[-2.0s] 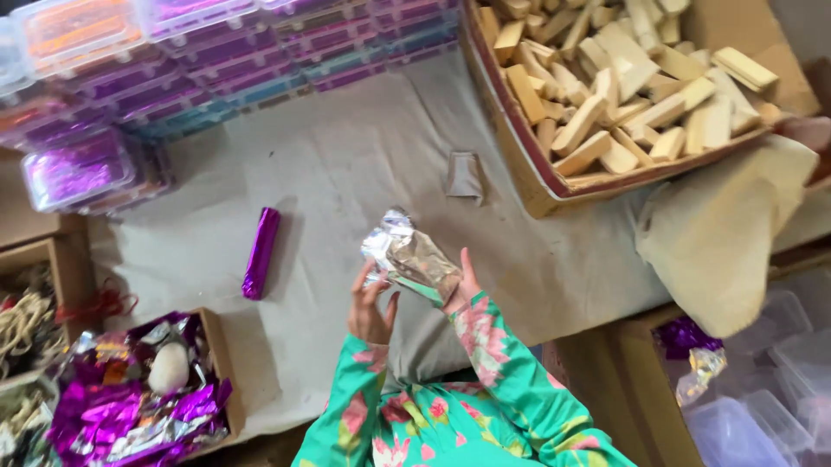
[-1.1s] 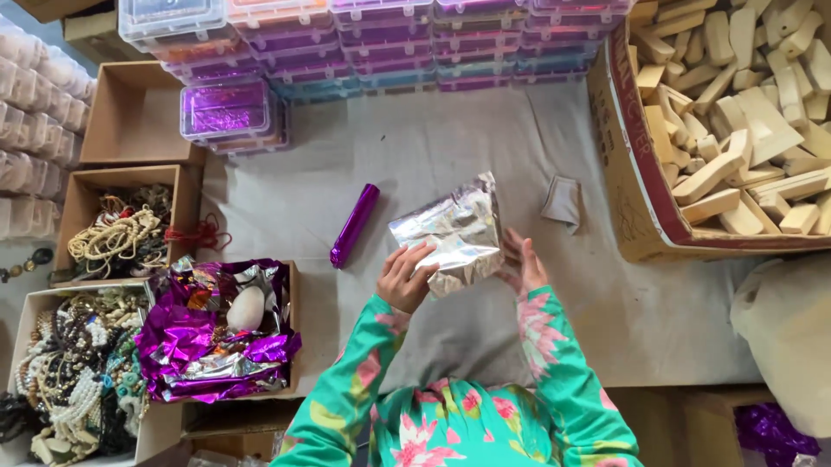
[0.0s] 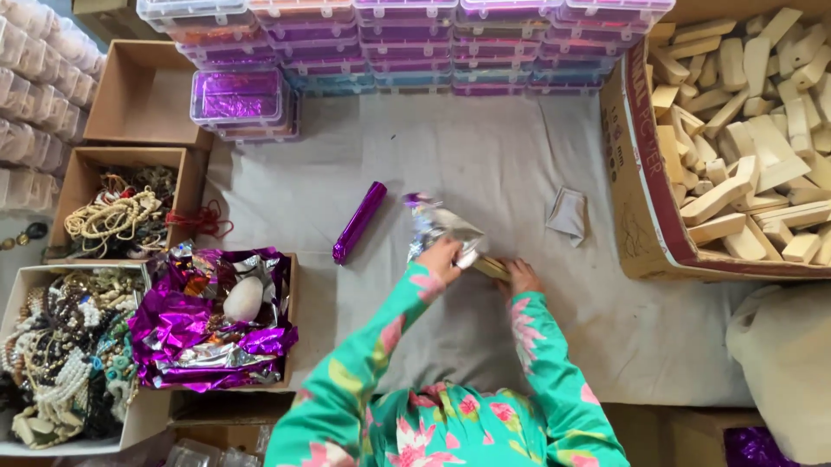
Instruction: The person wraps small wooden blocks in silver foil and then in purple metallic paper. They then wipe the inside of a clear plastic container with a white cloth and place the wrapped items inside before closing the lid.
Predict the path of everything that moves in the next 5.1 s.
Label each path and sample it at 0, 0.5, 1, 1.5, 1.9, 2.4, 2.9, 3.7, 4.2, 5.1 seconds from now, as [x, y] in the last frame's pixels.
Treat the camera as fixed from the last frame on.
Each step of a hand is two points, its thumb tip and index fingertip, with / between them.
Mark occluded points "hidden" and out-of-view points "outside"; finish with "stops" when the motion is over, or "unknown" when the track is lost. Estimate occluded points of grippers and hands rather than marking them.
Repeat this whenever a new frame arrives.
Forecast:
silver and purple foil sheet: [439, 230] [457, 228] [438, 237] [453, 231] [455, 229] [454, 227] [454, 225] [458, 228] [459, 218] [459, 218]
small bunch of wooden blocks: [490, 267] [495, 268] [499, 268] [464, 255] [462, 268] [463, 267] [465, 269] [464, 263] [463, 263] [464, 255]
left hand: [457, 267]/[458, 256] [464, 268]/[465, 257] [468, 303]/[460, 263] [479, 299]/[454, 263] [443, 280]/[440, 247] [448, 277]/[444, 252] [448, 281]/[446, 255] [445, 276]/[444, 253] [448, 276]/[445, 253] [450, 272]/[450, 243]
right hand: [497, 282]/[499, 258] [499, 285]/[504, 259] [503, 284]/[510, 263] [465, 272]/[471, 247] [468, 282]/[462, 256] [471, 282]/[471, 255] [470, 283]/[473, 256] [474, 207]/[482, 200] [466, 270]/[476, 238] [477, 265]/[480, 244]

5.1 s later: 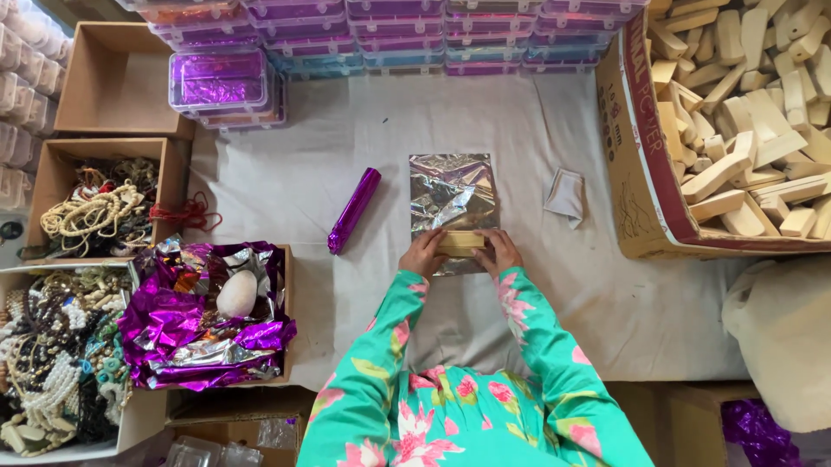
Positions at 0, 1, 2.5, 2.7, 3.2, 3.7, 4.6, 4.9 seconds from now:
left hand: [446, 259]/[445, 230] [446, 258]/[444, 232] [447, 241]/[448, 229] [445, 235]/[446, 227] [455, 251]/[455, 228] [451, 240]/[457, 224] stops
right hand: [473, 252]/[477, 231] [473, 254]/[476, 228] [471, 241]/[473, 223] [471, 236]/[469, 222] [469, 236]/[469, 223] [469, 249]/[462, 223] stops

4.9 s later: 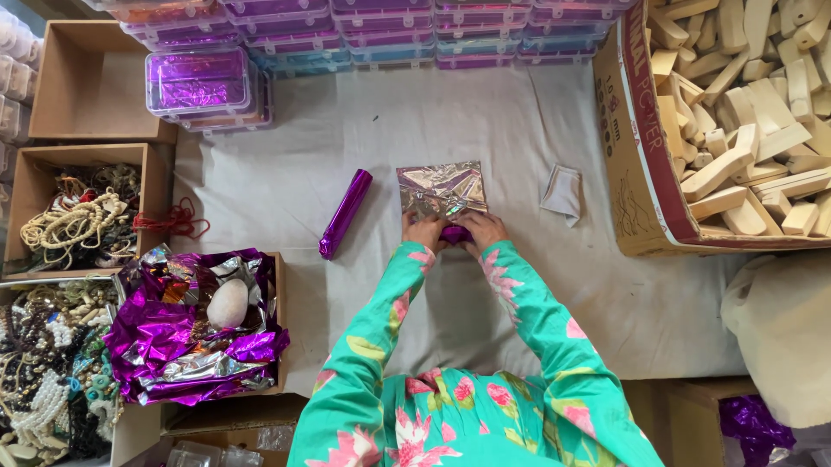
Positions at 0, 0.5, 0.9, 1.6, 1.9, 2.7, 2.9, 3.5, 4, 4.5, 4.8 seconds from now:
silver and purple foil sheet: [443, 201] [443, 205] [442, 207] [442, 211] [445, 212] [443, 218] [444, 219] [447, 224] [446, 229] stops
left hand: [448, 246]/[451, 224] [450, 244]/[449, 207] [450, 248]/[438, 224] [445, 252]/[444, 228] [445, 251]/[441, 225] [438, 251]/[438, 229] [437, 250]/[437, 227] [439, 240]/[429, 225] [437, 238]/[419, 198] [436, 241]/[430, 196] [436, 236]/[438, 214]
right hand: [461, 246]/[455, 220] [460, 242]/[458, 209] [460, 246]/[460, 222] [461, 248]/[459, 211] [459, 246]/[462, 218] [463, 249]/[465, 225] [462, 249]/[463, 226] [461, 240]/[472, 222] [460, 236]/[468, 198] [459, 238]/[463, 213] [460, 236]/[466, 225]

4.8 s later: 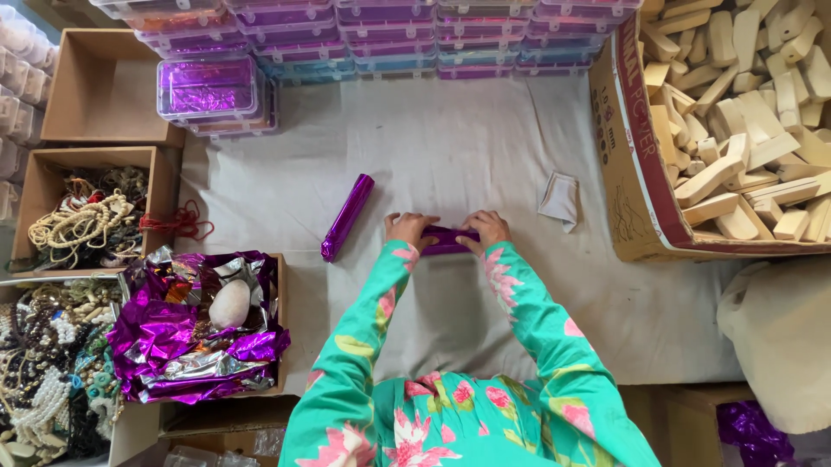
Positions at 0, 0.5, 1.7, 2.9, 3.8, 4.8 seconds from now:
silver and purple foil sheet: [447, 240] [442, 243] [426, 231] [382, 220] [365, 228] [365, 228]
left hand: [435, 242]/[437, 220] [438, 255]/[435, 235] [413, 258]/[403, 240] [373, 240]/[357, 240] [391, 308]/[381, 284] [411, 327]/[411, 316]
right hand: [458, 241]/[464, 230] [457, 252]/[462, 239] [469, 253]/[476, 226] [474, 255]/[478, 231] [472, 254]/[476, 229] [546, 236]/[550, 216]

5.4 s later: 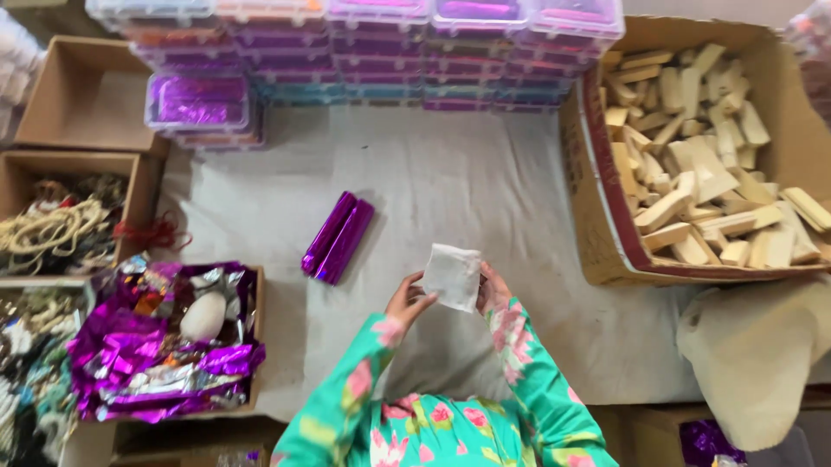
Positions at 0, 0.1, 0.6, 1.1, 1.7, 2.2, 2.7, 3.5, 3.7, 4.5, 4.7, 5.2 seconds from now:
small white cloth: [452, 276] [446, 281] [453, 270] [426, 282] [435, 275] [444, 270] [500, 285] [509, 260] [456, 292] [493, 282] [490, 286] [502, 293]
empty clear plastic container: hidden hidden hidden outside outside [281, 414] [470, 282] [460, 283] [456, 267] [428, 275] [447, 268] [446, 267]
left hand: [434, 298]/[423, 272] [438, 294]/[425, 272] [226, 439]/[215, 434] outside outside outside/[222, 412] [408, 248]/[388, 225] [452, 299]/[436, 261] [441, 294]/[428, 258] [421, 331]/[438, 292] [465, 322]/[465, 277] [425, 295]/[433, 268]
right hand: [481, 266]/[474, 263] [469, 271]/[468, 270] [462, 272]/[464, 266] [435, 277]/[433, 265] [443, 270]/[442, 258] [453, 267]/[455, 255] [497, 288]/[499, 283] [509, 286]/[515, 270] [473, 313]/[468, 301] [506, 295]/[510, 285] [501, 301]/[502, 287] [516, 297]/[520, 288]

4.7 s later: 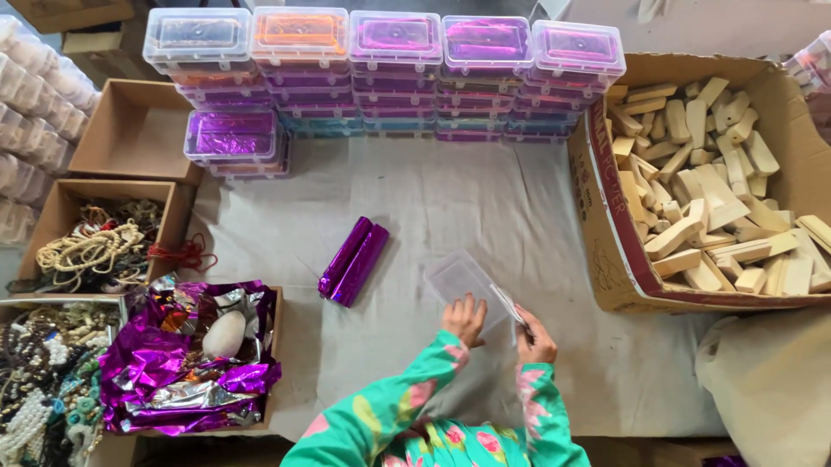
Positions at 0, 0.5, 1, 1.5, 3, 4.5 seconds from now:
small white cloth: [509, 306] [521, 314] [513, 326] [519, 260] [465, 280] [479, 278]
empty clear plastic container: [467, 291] [466, 290] [456, 288] [460, 284] [458, 282] [451, 275]
left hand: [484, 344]/[485, 298] [444, 315]/[453, 289] [433, 319]/[443, 294] [448, 315]/[440, 282] [428, 257]/[424, 246] [415, 273]/[408, 258]
right hand: [520, 322]/[521, 308] [535, 319]/[539, 311] [515, 314]/[530, 297] [518, 282]/[522, 269] [437, 325]/[462, 275] [446, 325]/[463, 279]

